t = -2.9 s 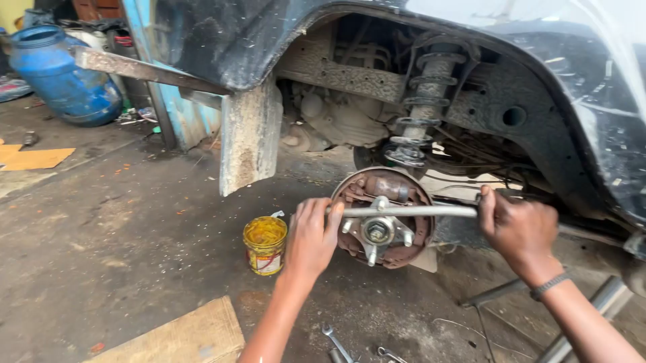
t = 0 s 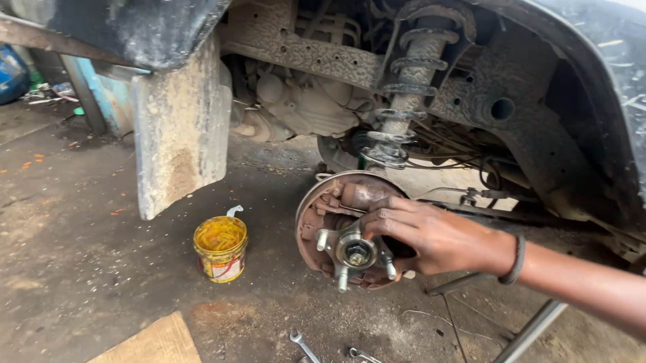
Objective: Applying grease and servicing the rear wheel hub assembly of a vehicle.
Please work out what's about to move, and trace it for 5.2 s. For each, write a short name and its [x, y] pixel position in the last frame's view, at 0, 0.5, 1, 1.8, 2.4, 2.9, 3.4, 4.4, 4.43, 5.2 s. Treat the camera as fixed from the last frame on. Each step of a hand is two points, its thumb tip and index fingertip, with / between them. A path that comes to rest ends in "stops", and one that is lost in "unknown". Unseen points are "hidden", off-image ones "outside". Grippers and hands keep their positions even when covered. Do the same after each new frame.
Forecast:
silver four-stud wheel hub: [355, 252] [359, 255] [367, 260] [359, 258] [360, 256] [362, 259] [363, 257] [365, 260] [365, 260] [385, 261]
right hand: [398, 274]/[366, 235] [395, 286]/[380, 244] [406, 291]/[391, 251] [396, 289]/[384, 251] [397, 289]/[389, 260] [394, 291]/[400, 247] [393, 287]/[404, 244] [397, 294]/[394, 242] [398, 294]/[394, 242] [408, 302]/[410, 250]

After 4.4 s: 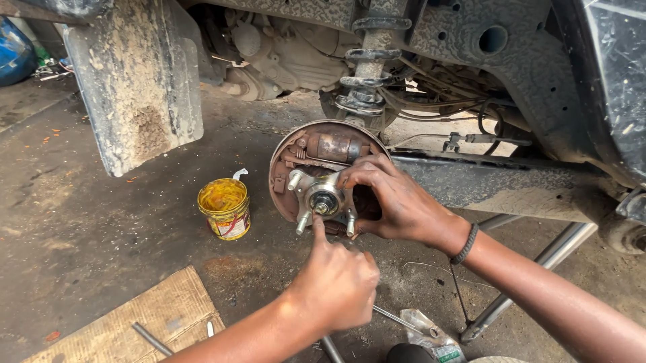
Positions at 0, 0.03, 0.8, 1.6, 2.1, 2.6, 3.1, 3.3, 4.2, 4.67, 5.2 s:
silver four-stud wheel hub: [324, 203] [324, 202] [348, 206] [323, 194] stops
dark brown rag: hidden hidden hidden outside [344, 360] outside [349, 352] [340, 362] [359, 350] [354, 358] [349, 356]
left hand: [354, 293]/[344, 282] [353, 299]/[342, 285] [182, 351]/[192, 338] outside outside [320, 356]/[330, 350] outside outside/[334, 358] outside outside outside
right hand: [356, 233]/[344, 181] [357, 234]/[344, 181] [371, 242]/[368, 191] outside [350, 345]/[353, 342] outside/[336, 361] [369, 343]/[364, 336] [333, 358]/outside [377, 333]/[375, 327] [368, 338]/[368, 332] [363, 345]/[365, 338]

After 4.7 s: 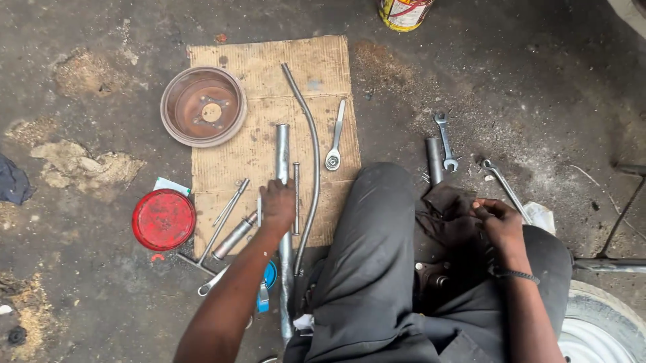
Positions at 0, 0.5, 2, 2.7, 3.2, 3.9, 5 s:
small thin metal punch: [228, 206] [228, 206] [228, 206] hidden hidden outside outside
left hand: [286, 203]/[287, 182] [280, 216]/[283, 209] [129, 237]/[117, 234] [216, 219]/[209, 213] [261, 123]/[271, 114] [609, 10]/outside outside
right hand: [476, 206]/[476, 202] [467, 208]/[470, 205] [420, 175]/[418, 168] [454, 211]/[457, 199] outside outside outside

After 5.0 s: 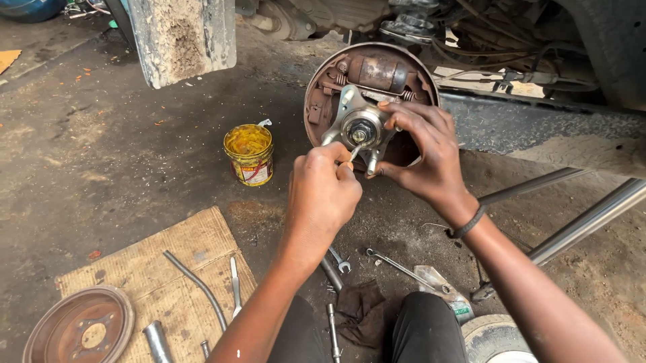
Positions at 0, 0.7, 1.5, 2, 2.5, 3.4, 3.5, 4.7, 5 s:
silver four-stud wheel hub: [360, 131] [366, 135] [360, 136] [354, 132] [352, 132] [343, 129] [343, 131] [347, 136] [350, 134]
small thin metal punch: [354, 154] [363, 159] [364, 149] [361, 143] [360, 144] [352, 147] [350, 148] [357, 149] [360, 148]
left hand: [344, 166]/[348, 164] [351, 170]/[356, 166] [358, 167]/[361, 163] [358, 164]/[359, 158] [355, 162]/[358, 159] [352, 165]/[357, 161] [350, 164]/[355, 162] [359, 163]/[364, 164] [358, 163]/[364, 163]
right hand: [371, 169]/[390, 120] [402, 162]/[358, 92] [402, 144]/[371, 99] [385, 155]/[403, 111] [373, 168]/[392, 119] [381, 126]/[314, 81] [385, 130]/[340, 83] [388, 123]/[305, 108] [389, 130]/[324, 117]

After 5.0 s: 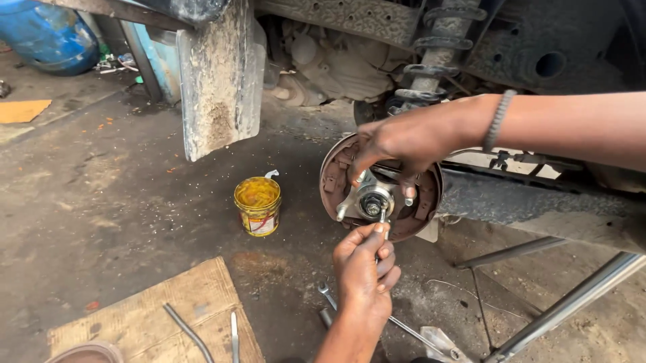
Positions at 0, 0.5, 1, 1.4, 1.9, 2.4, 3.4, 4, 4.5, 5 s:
small thin metal punch: [383, 217] [380, 221] [379, 215] [376, 206] [343, 254] [345, 275] [322, 284] [269, 329] outside outside
left hand: [378, 228]/[384, 228] [379, 231]/[385, 231] [378, 225]/[383, 228] [379, 222]/[386, 226] [347, 287]/[346, 283] [344, 313]/[343, 309] [309, 320]/[315, 308] outside outside outside
right hand: [411, 203]/[349, 186] [401, 201]/[350, 188] [396, 231]/[385, 191] [393, 233]/[397, 202] [386, 287]/[411, 245] [377, 312]/[340, 284] [389, 283]/[335, 285] [352, 296]/[320, 303] [323, 347]/[307, 353] [321, 340]/[308, 340]

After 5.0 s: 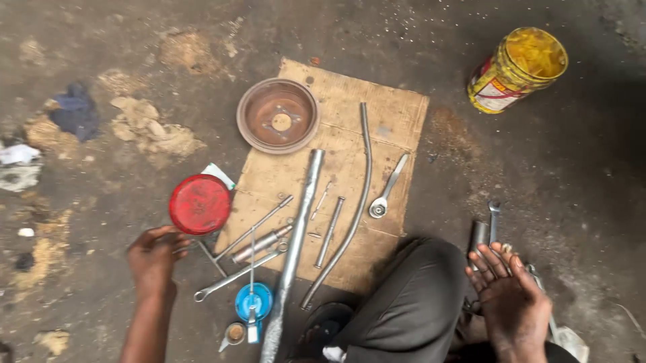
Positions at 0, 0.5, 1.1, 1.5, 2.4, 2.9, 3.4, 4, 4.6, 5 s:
dark brown rag: [467, 302] [467, 302] [467, 302] [467, 302] [467, 302] [467, 302] [467, 302] [469, 311] [591, 332] [549, 269]
small round metal grease cap: [235, 333] [235, 333] [170, 258] [395, 229] [426, 211] [405, 235] [391, 251] [386, 263] [386, 263] hidden
left hand: [178, 234]/[179, 228] [202, 291]/[196, 291] [182, 274]/[172, 255] [387, 250]/[391, 208] [414, 237]/[414, 206] unknown
right hand: [521, 261]/[498, 248] [495, 287]/[487, 281] [353, 285]/[366, 234] [396, 293]/[416, 222] [608, 296]/outside outside [622, 352]/outside [490, 319]/[493, 317] [642, 334]/[644, 324] [614, 320]/[622, 320]

